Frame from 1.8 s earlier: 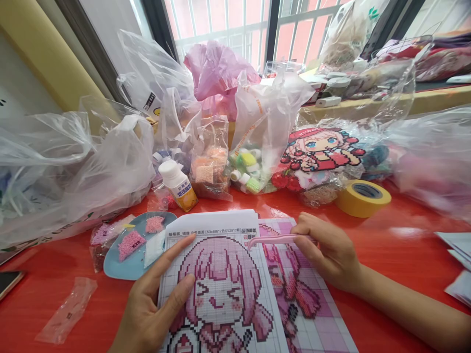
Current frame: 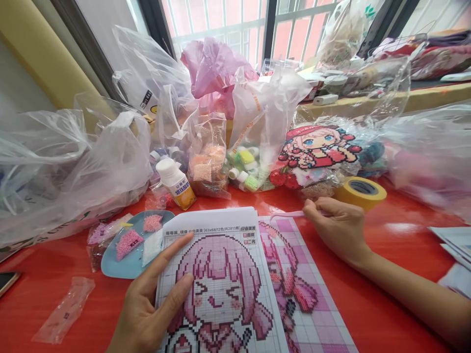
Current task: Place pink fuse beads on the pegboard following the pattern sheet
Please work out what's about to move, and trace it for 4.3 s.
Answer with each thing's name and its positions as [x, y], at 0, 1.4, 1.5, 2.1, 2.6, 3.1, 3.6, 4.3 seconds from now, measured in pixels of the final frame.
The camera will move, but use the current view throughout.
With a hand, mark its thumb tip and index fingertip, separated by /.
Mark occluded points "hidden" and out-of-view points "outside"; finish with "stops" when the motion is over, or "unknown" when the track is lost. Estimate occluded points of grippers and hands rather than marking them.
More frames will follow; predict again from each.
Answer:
pink tweezers: [290, 214] [285, 188] [285, 194] [286, 216] [290, 210] [272, 235] stops
right hand: [306, 201]/[324, 225] [299, 197]/[293, 203] [298, 199]/[299, 211] [296, 202]/[310, 223] [302, 201]/[306, 219] [293, 234]/[277, 229] stops

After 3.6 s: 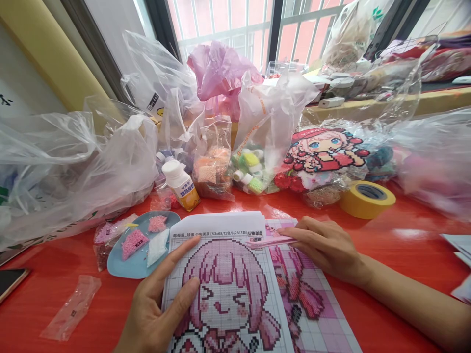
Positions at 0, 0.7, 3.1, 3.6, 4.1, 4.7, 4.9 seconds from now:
printed pattern sheets: [224, 295] [225, 296] hidden hidden outside [206, 290] [205, 281]
pink tweezers: [275, 241] [277, 241] [199, 284] [198, 285] [266, 217] [291, 222] [294, 222]
right hand: [297, 239]/[279, 232] [297, 240]/[279, 233] [204, 282]/[214, 279] [202, 282]/[215, 284] [268, 221]/[270, 223] [296, 224]/[295, 224] [297, 224]/[299, 225]

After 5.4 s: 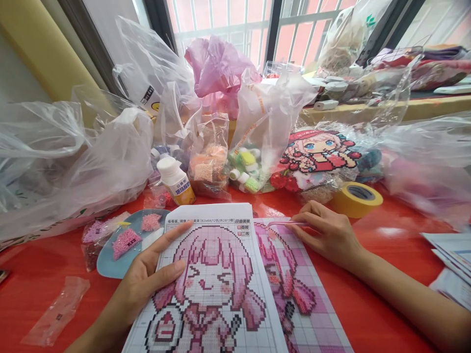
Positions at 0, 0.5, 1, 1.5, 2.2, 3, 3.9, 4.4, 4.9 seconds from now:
printed pattern sheets: [208, 284] [210, 287] [211, 289] [211, 289] [211, 289] [212, 289] [213, 290] [215, 291] [218, 297]
pink tweezers: [287, 224] [288, 224] [287, 223] [286, 223] [285, 224] [286, 224] [287, 223] [308, 222] [273, 248]
left hand: [189, 252]/[186, 221] [191, 253]/[188, 223] [191, 256]/[190, 224] [191, 254]/[189, 224] [191, 254]/[188, 223] [191, 256]/[189, 224] [191, 257]/[190, 226] [192, 260]/[190, 229] [193, 266]/[193, 233]
right hand: [290, 224]/[291, 224] [290, 224]/[292, 225] [289, 224]/[289, 223] [288, 224]/[288, 222] [288, 224]/[288, 223] [288, 224]/[287, 221] [289, 223]/[289, 221] [310, 228]/[308, 221] [302, 243]/[286, 240]

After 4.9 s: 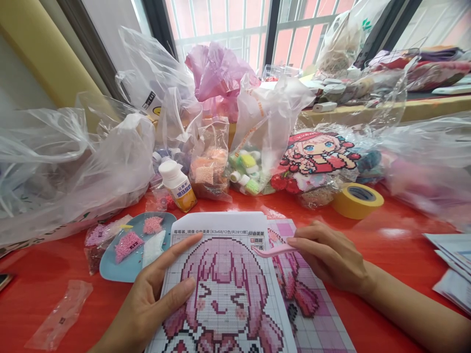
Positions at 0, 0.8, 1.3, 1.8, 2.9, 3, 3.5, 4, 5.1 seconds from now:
printed pattern sheets: [221, 299] [221, 301] [222, 300] [221, 310] hidden hidden outside [208, 194] [191, 188]
pink tweezers: [275, 250] [273, 253] [274, 252] [312, 211] hidden hidden [377, 322] [295, 205] [162, 333]
small pink bead tray: hidden hidden hidden hidden hidden hidden hidden [172, 312] [163, 300]
left hand: [196, 269]/[194, 236] [196, 267]/[195, 236] [197, 268]/[196, 236] [190, 272]/[187, 230] unknown
right hand: [304, 245]/[288, 242] [302, 249]/[284, 244] [303, 247]/[287, 243] [275, 244]/[277, 246] unknown

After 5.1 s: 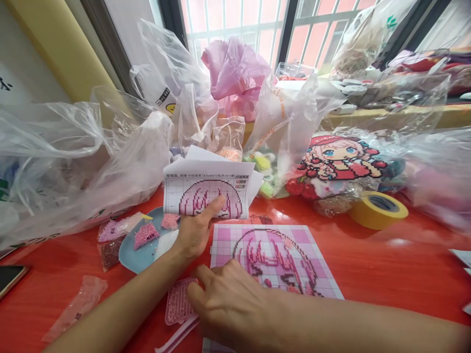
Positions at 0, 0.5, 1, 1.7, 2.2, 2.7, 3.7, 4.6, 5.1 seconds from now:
printed pattern sheets: [208, 188] [205, 192] [246, 184] [243, 186] [244, 187] [236, 182] [229, 182] [236, 182] [236, 183]
pink tweezers: [178, 334] [325, 250] [367, 242] [290, 184] [296, 195] [285, 177] [315, 225] [315, 235] [313, 236]
small pink bead tray: [180, 301] [305, 235] [340, 234] [330, 218] stops
left hand: [225, 194]/[217, 181] [229, 198]/[217, 186] [260, 192]/[245, 178] [257, 191]/[245, 180] [255, 188]/[237, 177] [254, 188]/[240, 174] [248, 189]/[229, 175] [255, 191]/[239, 178] [253, 191]/[238, 180]
right hand: [202, 306]/[198, 304] [318, 252]/[336, 255] [350, 246]/[371, 251] [274, 191]/[284, 199] [279, 198]/[280, 202] [267, 187]/[268, 187] [319, 231]/[313, 228] [313, 234]/[313, 237] [312, 236]/[310, 236]

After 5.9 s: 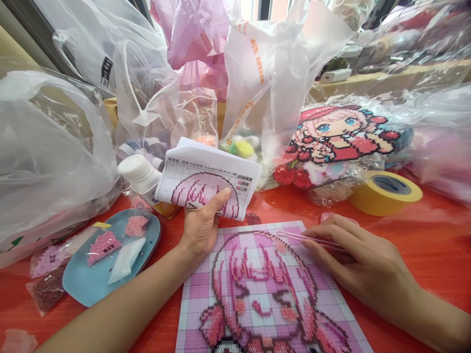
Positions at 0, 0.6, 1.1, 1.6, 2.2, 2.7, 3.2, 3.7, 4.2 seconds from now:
right hand: [309, 243]/[306, 239] [319, 242]/[308, 234] [316, 244]/[307, 235] [315, 244]/[304, 236] [309, 242]/[304, 239] stops

